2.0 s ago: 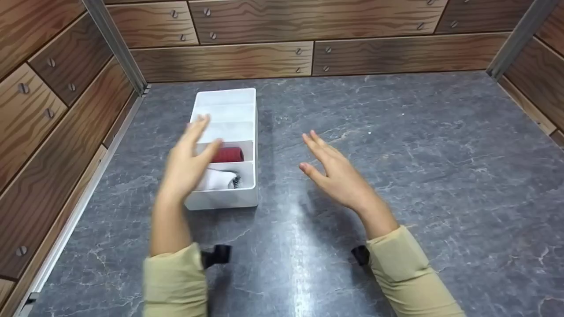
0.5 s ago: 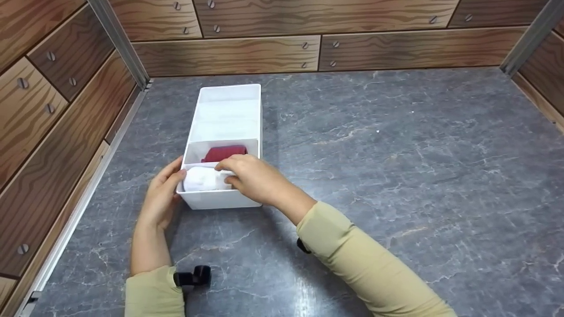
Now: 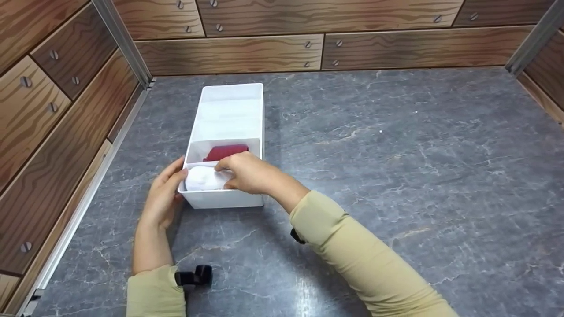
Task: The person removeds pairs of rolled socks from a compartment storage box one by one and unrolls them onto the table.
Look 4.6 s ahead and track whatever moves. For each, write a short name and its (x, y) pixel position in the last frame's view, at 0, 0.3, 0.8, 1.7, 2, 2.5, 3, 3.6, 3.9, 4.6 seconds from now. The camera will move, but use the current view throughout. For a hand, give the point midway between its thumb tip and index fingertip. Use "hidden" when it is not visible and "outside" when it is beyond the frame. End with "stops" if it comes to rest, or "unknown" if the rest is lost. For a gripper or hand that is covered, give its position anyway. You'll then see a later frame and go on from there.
white sock with striped cuff: (210, 179) (211, 179) (212, 180) (207, 180) (207, 179) (206, 178) (205, 176) (204, 172) (204, 171) (204, 162)
white sock with striped cuff: (204, 178) (206, 179) (206, 179) (203, 180) (203, 178) (202, 177) (201, 174) (198, 169) (197, 167) (194, 155)
left hand: (199, 168) (199, 168) (199, 168) (198, 168) (197, 168) (195, 168) (188, 159) (200, 171) (200, 170) (195, 155)
right hand: (232, 184) (233, 183) (233, 183) (233, 184) (233, 183) (233, 180) (232, 176) (231, 170) (229, 168) (230, 157)

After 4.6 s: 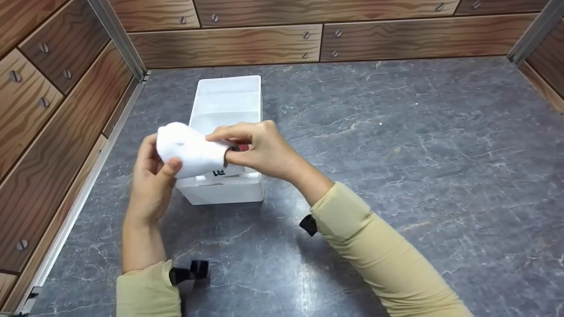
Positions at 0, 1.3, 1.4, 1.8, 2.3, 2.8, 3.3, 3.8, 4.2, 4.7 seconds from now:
white sock with striped cuff: (201, 158) (336, 158) (342, 161) (348, 171) (348, 180) (347, 181) (348, 178) (350, 176) (354, 168) (353, 166)
white sock with striped cuff: (190, 151) (332, 145) (338, 147) (345, 159) (345, 169) (345, 171) (346, 165) (349, 162) (350, 159) (350, 156)
left hand: (191, 150) (326, 142) (332, 144) (342, 156) (340, 166) (341, 167) (338, 166) (342, 171) (358, 178) (362, 182)
right hand: (227, 152) (359, 150) (364, 152) (369, 165) (366, 173) (364, 175) (366, 172) (367, 169) (361, 169) (369, 159)

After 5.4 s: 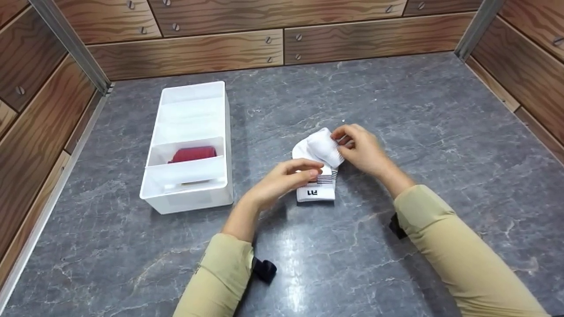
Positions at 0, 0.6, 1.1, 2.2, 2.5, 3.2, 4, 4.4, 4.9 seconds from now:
white sock with striped cuff: (319, 158) (319, 153) (319, 161) (321, 161) (321, 164) (312, 172) (318, 162) (322, 158) (323, 159)
white sock with striped cuff: (317, 149) (319, 147) (322, 156) (324, 163) (324, 166) (315, 176) (322, 170) (326, 171) (327, 175)
left hand: (327, 173) (333, 171) (330, 183) (334, 187) (333, 193) (342, 206) (317, 186) (306, 171) (312, 172)
right hand: (343, 147) (337, 149) (348, 143) (354, 142) (358, 143) (332, 161) (356, 157) (361, 164) (355, 157)

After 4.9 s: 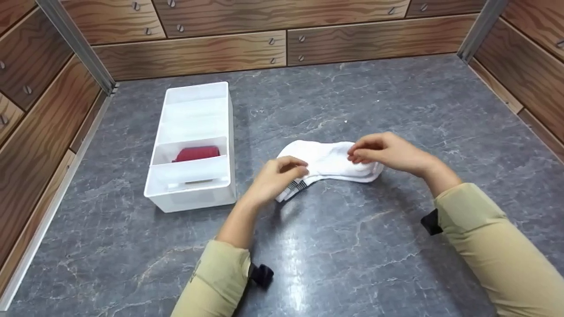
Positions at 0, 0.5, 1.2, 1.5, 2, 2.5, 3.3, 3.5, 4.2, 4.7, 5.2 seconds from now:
white sock with striped cuff: (326, 159) (316, 160) (317, 158) (316, 160) (314, 167) (302, 159) (292, 164) (291, 163) (289, 163) (291, 161) (314, 161)
white sock with striped cuff: (330, 175) (325, 176) (318, 180) (311, 182) (302, 190) (289, 171) (284, 200) (282, 200) (285, 166) stops
left hand: (314, 172) (314, 176) (301, 143) (304, 134) (316, 149) (341, 194) (292, 186) (291, 184) (275, 192) (280, 189) (303, 188)
right hand: (358, 158) (358, 159) (356, 186) (345, 200) (340, 186) (335, 163) (326, 177) (326, 168) (325, 151) (324, 146) (345, 142)

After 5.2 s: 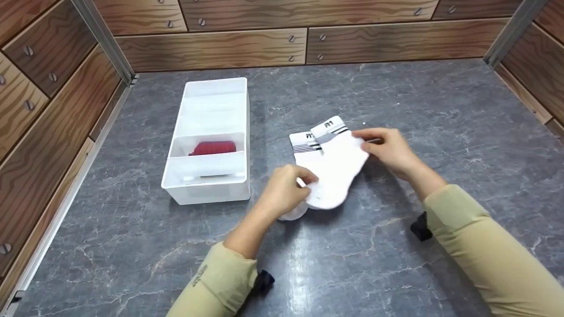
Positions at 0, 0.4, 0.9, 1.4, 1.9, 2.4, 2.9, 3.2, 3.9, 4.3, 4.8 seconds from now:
white sock with striped cuff: (338, 163) (360, 172) (361, 176) (359, 176) (358, 164) stops
left hand: (318, 189) (337, 198) (337, 203) (338, 196) (329, 180) (271, 158) (185, 148) (182, 160) (182, 164) stops
right hand: (363, 145) (381, 156) (382, 163) (375, 161) (354, 159) (337, 160) (309, 164) (292, 156) (234, 142) (231, 150) (224, 154)

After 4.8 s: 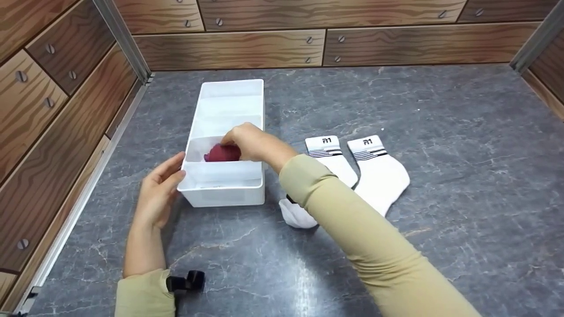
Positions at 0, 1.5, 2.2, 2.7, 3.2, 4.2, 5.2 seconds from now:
rolled maroon and yellow socks: (224, 153) (218, 149) (219, 142) (218, 143) (229, 143) (364, 144) (471, 215)
left hand: (195, 167) (195, 167) (198, 161) (217, 147) (228, 145) (355, 145) (460, 211)
right hand: (239, 157) (241, 150) (243, 139) (242, 141) (255, 136) (386, 143) (471, 206)

